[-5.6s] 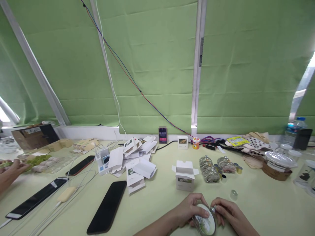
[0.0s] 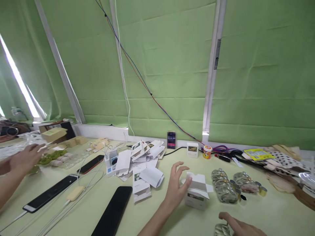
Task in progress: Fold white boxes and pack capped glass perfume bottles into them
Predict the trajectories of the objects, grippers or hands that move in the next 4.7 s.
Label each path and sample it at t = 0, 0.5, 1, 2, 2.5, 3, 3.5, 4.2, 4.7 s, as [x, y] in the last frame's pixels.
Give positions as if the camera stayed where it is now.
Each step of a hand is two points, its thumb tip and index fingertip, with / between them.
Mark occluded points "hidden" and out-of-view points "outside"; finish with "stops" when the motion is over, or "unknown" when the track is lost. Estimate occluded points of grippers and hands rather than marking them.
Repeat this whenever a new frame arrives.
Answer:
round glass perfume bottle: hidden hidden [203, 179] [200, 182] [197, 185] [194, 187] hidden hidden hidden
silver bottle cap: hidden hidden [213, 173] [206, 174] [200, 183] hidden hidden [200, 183] [200, 184]
left hand: [191, 176]/[191, 170] [196, 194]/[195, 184] [196, 194]/[196, 186] [197, 197]/[193, 184] [197, 197]/[196, 181] [198, 195]/[197, 182] [197, 192]/[185, 178] [198, 194]/[192, 184] [198, 194]/[192, 185]

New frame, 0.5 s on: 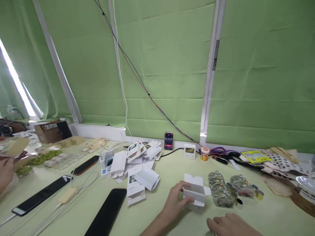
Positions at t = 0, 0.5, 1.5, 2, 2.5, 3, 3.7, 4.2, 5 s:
round glass perfume bottle: hidden [198, 184] [195, 187] [192, 189] [190, 191] hidden hidden hidden hidden
silver bottle cap: hidden [209, 178] [202, 178] [196, 188] hidden hidden [195, 188] stops
assembled white perfume box: [194, 194] [194, 198] [196, 199] [195, 201] [195, 201] [192, 197] [195, 198] stops
left hand: [191, 199]/[191, 188] [191, 199]/[191, 190] [193, 202]/[188, 188] [193, 202]/[192, 185] [193, 200]/[193, 186] [192, 197]/[181, 182] [194, 198]/[187, 188] stops

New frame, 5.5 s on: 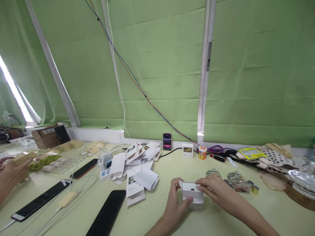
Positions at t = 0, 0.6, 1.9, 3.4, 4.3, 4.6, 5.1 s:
left hand: [190, 198]/[183, 186] [191, 200]/[189, 191] [185, 192]/[186, 190] [184, 192]/[184, 191] [185, 192]/[184, 191] [185, 192]/[183, 190] [186, 194]/[190, 187]
right hand: [200, 185]/[195, 188] [204, 181]/[200, 172] [200, 184]/[194, 188] [197, 181]/[196, 186] [195, 185]/[192, 188] [195, 184]/[191, 188] [193, 182]/[193, 190]

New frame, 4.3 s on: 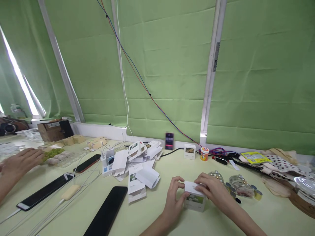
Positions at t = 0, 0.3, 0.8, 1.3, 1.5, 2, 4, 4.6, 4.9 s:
assembled white perfume box: [195, 197] [195, 197] [195, 198] [196, 198] [195, 198] [194, 196] [189, 152] [190, 154] [190, 154]
left hand: [187, 191]/[186, 191] [187, 192]/[185, 190] [188, 194]/[192, 187] [188, 194]/[192, 186] [189, 200]/[192, 185] [190, 210]/[191, 185] unknown
right hand: [198, 185]/[194, 188] [197, 184]/[193, 188] [196, 182]/[195, 190] [196, 181]/[195, 188] [194, 183]/[189, 176] [196, 196]/[197, 179] [189, 159]/[191, 156] [186, 166]/[189, 162] [188, 197]/[182, 185]

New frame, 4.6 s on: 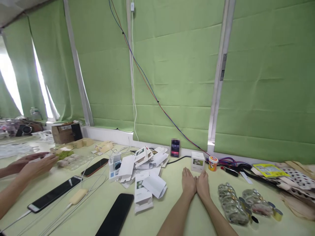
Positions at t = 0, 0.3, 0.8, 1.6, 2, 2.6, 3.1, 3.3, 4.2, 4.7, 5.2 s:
flat white box with flower print: [141, 155] [141, 155] [141, 156] [202, 196] [201, 192] [210, 205] [206, 206] [208, 208] [202, 208] [202, 211] [199, 213]
left hand: [195, 177]/[189, 169] [193, 199]/[195, 189] [147, 170]/[149, 165] [196, 214]/[193, 199] [195, 208]/[186, 182] outside/[200, 195] [198, 213]/[200, 193] [198, 214]/[198, 191] [200, 210]/[199, 199] [199, 206]/[198, 200] [194, 199]/[191, 193]
right hand: [195, 175]/[197, 171] [198, 210]/[190, 196] unknown

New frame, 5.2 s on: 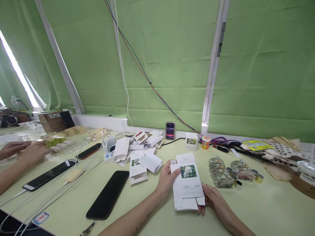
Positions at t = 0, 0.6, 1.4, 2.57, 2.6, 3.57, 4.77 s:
flat white box with flower print: [188, 182] [190, 176] [190, 175] [193, 182] [193, 182] [191, 179] [193, 181]
left hand: [182, 169]/[180, 165] [189, 178]/[189, 172] [186, 173]/[181, 162] [188, 176]/[188, 174] [187, 176]/[188, 174] [188, 176]/[186, 170] [185, 172]/[186, 170]
right hand: [202, 184]/[192, 193] [201, 184]/[192, 185] [201, 185]/[193, 181] [195, 196]/[190, 183] [195, 195]/[190, 184] unknown

